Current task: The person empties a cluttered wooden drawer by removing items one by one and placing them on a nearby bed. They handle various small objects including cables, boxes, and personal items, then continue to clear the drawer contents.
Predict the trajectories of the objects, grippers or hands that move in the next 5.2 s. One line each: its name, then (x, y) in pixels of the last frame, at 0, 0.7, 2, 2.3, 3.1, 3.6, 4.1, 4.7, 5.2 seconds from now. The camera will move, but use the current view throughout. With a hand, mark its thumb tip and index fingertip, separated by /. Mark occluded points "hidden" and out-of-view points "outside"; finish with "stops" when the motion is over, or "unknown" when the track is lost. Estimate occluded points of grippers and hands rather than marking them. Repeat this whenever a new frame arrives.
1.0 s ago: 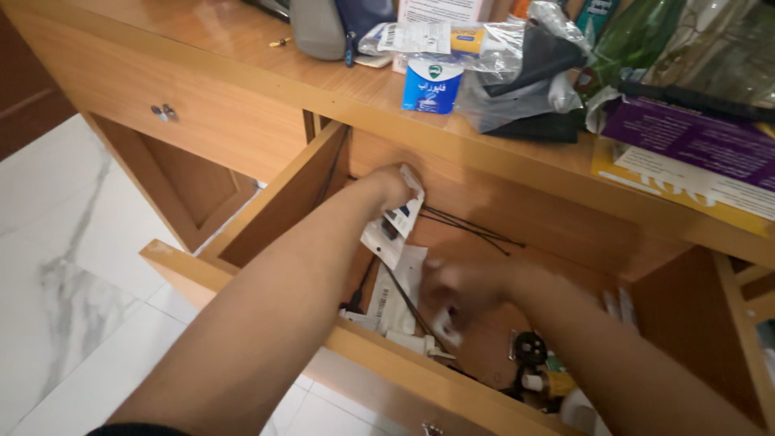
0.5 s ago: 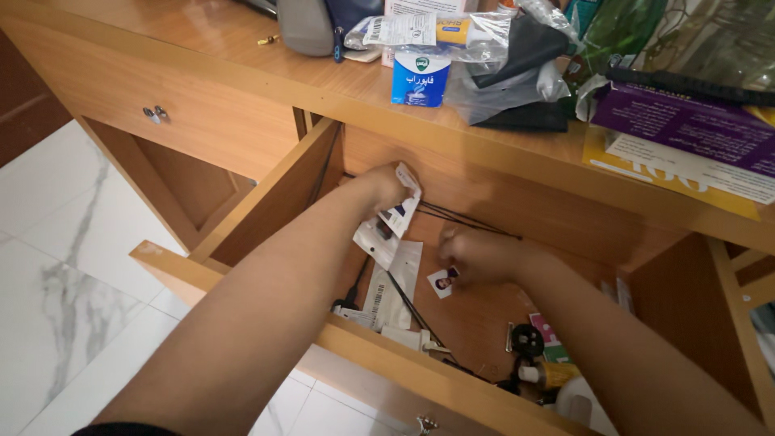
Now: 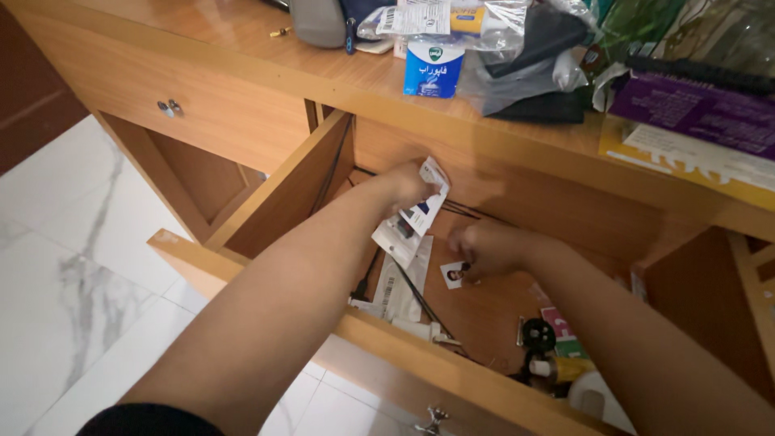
bunch of white plastic packets: (413, 216) (415, 213) (416, 210) (398, 209) (389, 201) (386, 204) (383, 199) (409, 211) (378, 221)
small passport photo: (455, 275) (460, 278) (433, 163) hidden hidden hidden hidden hidden hidden
pair of black zip ties: (466, 212) (466, 212) (466, 212) (466, 212) (420, 220) (417, 205) (418, 185) (423, 201) (359, 132)
left hand: (440, 189)/(437, 174) (444, 186)/(443, 187) (440, 162)/(440, 165) (429, 178)/(431, 180) (387, 170)/(388, 145) (383, 159)/(382, 146) (378, 153)/(375, 154) (422, 168)/(427, 169) (381, 144)/(373, 137)
right hand: (470, 284)/(468, 266) (474, 291)/(476, 274) (429, 174)/(433, 165) (447, 192)/(438, 185) (445, 235)/(450, 223) (422, 220)/(434, 219) (432, 202)/(442, 205) (420, 184)/(411, 188) (376, 190)/(368, 189)

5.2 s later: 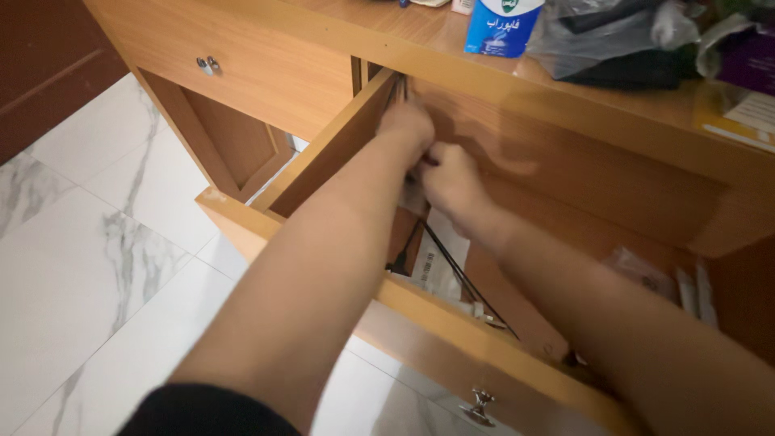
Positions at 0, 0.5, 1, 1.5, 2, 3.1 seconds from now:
bunch of white plastic packets: (414, 194) (404, 174) (415, 174) (444, 188) (410, 182) hidden
pair of black zip ties: (404, 97) (400, 89) (401, 182) (433, 191) (417, 191) hidden
long black zip tie: (458, 269) (456, 265) (468, 193) (459, 172) (428, 201) hidden
left hand: (423, 112)/(414, 104) (403, 118)/(397, 90) (423, 128)/(420, 117) (465, 133)/(469, 140) (419, 116)/(427, 122) (395, 122)/(395, 112)
right hand: (418, 161)/(409, 159) (417, 224)/(419, 212) (461, 160)/(455, 164) (456, 136)/(461, 130) (427, 139)/(425, 133) (376, 198)/(371, 199)

